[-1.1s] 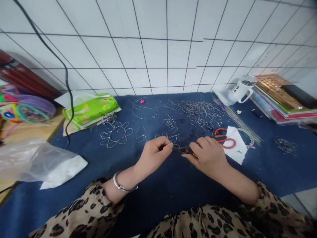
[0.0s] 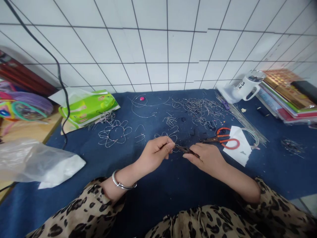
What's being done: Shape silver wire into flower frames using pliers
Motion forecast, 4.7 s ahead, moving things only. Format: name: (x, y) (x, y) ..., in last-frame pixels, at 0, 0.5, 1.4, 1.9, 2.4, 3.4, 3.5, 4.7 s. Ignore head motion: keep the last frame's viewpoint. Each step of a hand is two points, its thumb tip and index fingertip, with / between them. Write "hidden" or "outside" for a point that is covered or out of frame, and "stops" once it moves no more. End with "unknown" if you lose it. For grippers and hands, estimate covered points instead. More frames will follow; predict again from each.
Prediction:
pliers with yellow and black handles: (185, 150) (184, 152) (184, 153) (184, 153) (184, 154) (185, 158) (185, 159) (205, 138)
short silver wire piece: (175, 146) (176, 146) (176, 146) (174, 144) (171, 144) (173, 149) (172, 150) (167, 142)
left hand: (174, 144)/(173, 151) (174, 144)/(174, 151) (174, 144)/(174, 152) (172, 144)/(175, 145) (173, 150)/(178, 146) (169, 154)/(177, 153) (169, 153)/(177, 153) (171, 145)/(171, 152)
right hand: (185, 155)/(193, 156) (185, 157)/(194, 164) (184, 158)/(189, 168) (185, 159)/(187, 170) (184, 159)/(193, 166) (186, 162)/(194, 177) (187, 161)/(195, 179) (199, 144)/(195, 149)

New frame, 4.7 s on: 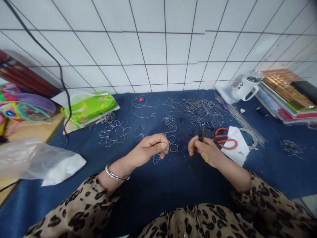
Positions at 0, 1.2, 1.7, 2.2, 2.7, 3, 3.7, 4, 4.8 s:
pliers with yellow and black handles: (201, 138) (196, 142) (189, 138) (185, 148) (185, 146) (185, 146) (183, 147) stops
short silver wire piece: (163, 141) (182, 147) (177, 142) (172, 139) (174, 137) (176, 138) (176, 140) (176, 140) (174, 142)
left hand: (167, 145)/(167, 151) (180, 144)/(178, 143) (176, 138)/(173, 141) (169, 135)/(167, 138) (169, 136)/(167, 139) (171, 137)/(168, 140) stops
right hand: (195, 143)/(191, 148) (187, 149)/(186, 154) (181, 144)/(180, 148) (182, 152)/(186, 151) (183, 152)/(187, 146) (184, 151)/(188, 144) (184, 153)/(189, 146) (182, 154)/(190, 150) (181, 155)/(189, 151)

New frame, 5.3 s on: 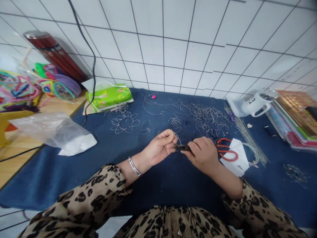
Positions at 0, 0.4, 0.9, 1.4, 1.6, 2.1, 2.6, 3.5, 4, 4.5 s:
right hand: (183, 153)/(190, 147) (183, 153)/(190, 147) (185, 150)/(192, 147) (185, 150)/(193, 148) (185, 150)/(192, 150) (183, 151)/(190, 152) (186, 148)/(194, 148) (187, 148)/(194, 148) (184, 149)/(192, 151) (183, 150)/(190, 155)

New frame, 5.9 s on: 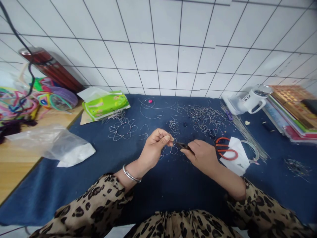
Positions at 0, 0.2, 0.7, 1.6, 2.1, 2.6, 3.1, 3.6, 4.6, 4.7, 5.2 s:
pliers with yellow and black handles: (184, 146) (183, 147) (182, 150) (182, 148) (181, 150) (180, 151) (186, 142) (186, 142) (191, 139) (191, 138) (187, 141)
left hand: (170, 137)/(169, 137) (168, 135)/(168, 136) (170, 136)/(170, 140) (173, 139)/(171, 143) (173, 140)/(171, 144) (174, 142)/(173, 144) (167, 134)/(166, 137) (170, 136)/(170, 138) (166, 133)/(167, 135) (166, 133)/(167, 135) (168, 135)/(168, 137)
right hand: (184, 150)/(191, 152) (184, 152)/(192, 152) (183, 154)/(190, 150) (184, 153)/(187, 146) (182, 155)/(187, 148) (181, 156)/(187, 151) (186, 147)/(192, 143) (186, 148)/(192, 144) (189, 144)/(189, 138) stops

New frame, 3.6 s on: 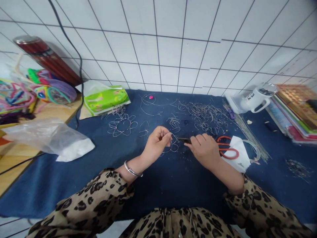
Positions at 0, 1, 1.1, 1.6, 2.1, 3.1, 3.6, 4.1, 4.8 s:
pliers with yellow and black handles: (187, 140) (192, 137) (192, 136) (188, 139) (188, 140) (185, 142) (184, 145) (183, 146) (182, 147)
right hand: (187, 146)/(193, 142) (191, 142)/(190, 136) (193, 142)/(194, 134) (193, 143)/(193, 136) (193, 143)/(192, 137) (189, 145)/(189, 140) (185, 147)/(188, 147) (185, 149)/(189, 150) (181, 151)/(183, 147)

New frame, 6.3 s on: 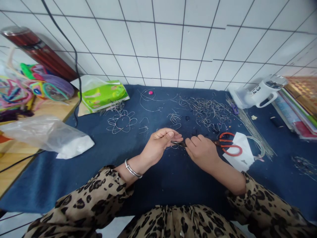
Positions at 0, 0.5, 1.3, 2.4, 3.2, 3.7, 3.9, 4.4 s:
pliers with yellow and black handles: (182, 143) (185, 146) (191, 136) (189, 141) (179, 123) (178, 124) stops
short silver wire piece: (173, 141) (175, 142) (176, 136) (180, 146) (169, 131) stops
unfinished wire flower frame: (170, 143) (170, 143) (170, 143) (170, 143) (163, 138) (164, 138) (163, 138) (161, 138)
left hand: (174, 132)/(177, 134) (176, 137)/(181, 138) (176, 135)/(178, 135) (179, 142)/(178, 142) (165, 132)/(168, 130) (164, 132)/(168, 132) (163, 132)/(168, 133) (161, 134)/(166, 134)
right hand: (188, 146)/(187, 143) (185, 148)/(188, 148) (186, 141)/(187, 142) (184, 149)/(187, 150) (174, 128)/(176, 130) (173, 128)/(175, 130) (173, 129)/(175, 130) (172, 130)/(173, 132)

